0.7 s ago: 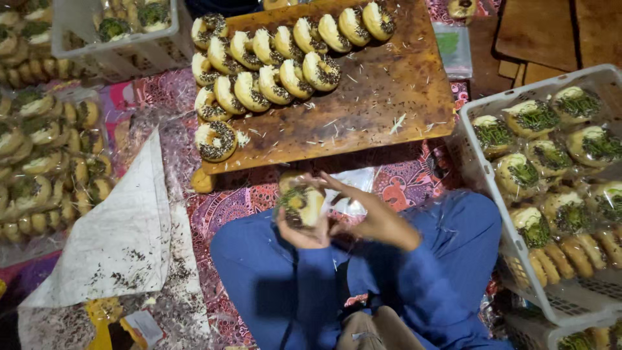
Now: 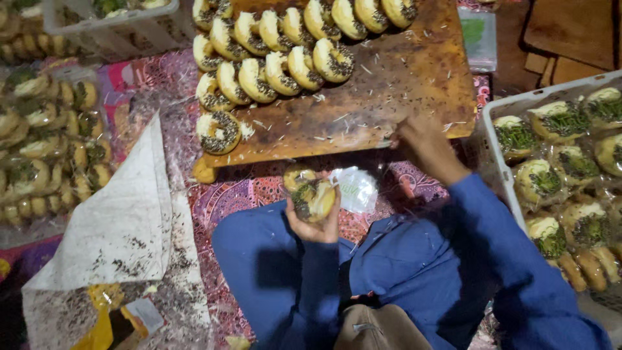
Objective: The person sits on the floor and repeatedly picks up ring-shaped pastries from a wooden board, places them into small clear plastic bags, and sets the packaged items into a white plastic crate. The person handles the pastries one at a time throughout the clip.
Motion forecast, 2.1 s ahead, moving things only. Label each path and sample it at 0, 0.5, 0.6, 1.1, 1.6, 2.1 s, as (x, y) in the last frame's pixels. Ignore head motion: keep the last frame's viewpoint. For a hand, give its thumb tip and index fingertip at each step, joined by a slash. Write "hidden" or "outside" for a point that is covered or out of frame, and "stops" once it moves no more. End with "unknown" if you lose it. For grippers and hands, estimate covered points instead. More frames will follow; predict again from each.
ring pastry in clear plastic bag: (313, 199) (323, 212) (321, 212) (364, 256) (355, 243) (307, 289)
left hand: (287, 198)/(301, 176) (299, 212)/(316, 184) (300, 216)/(315, 186) (341, 230)/(341, 219) (347, 278)/(347, 271) (275, 261)/(281, 261)
right hand: (399, 149)/(394, 141) (361, 223)/(347, 217) (364, 230)/(351, 219) (381, 246)/(370, 218) (367, 274)/(361, 263) (357, 274)/(339, 225)

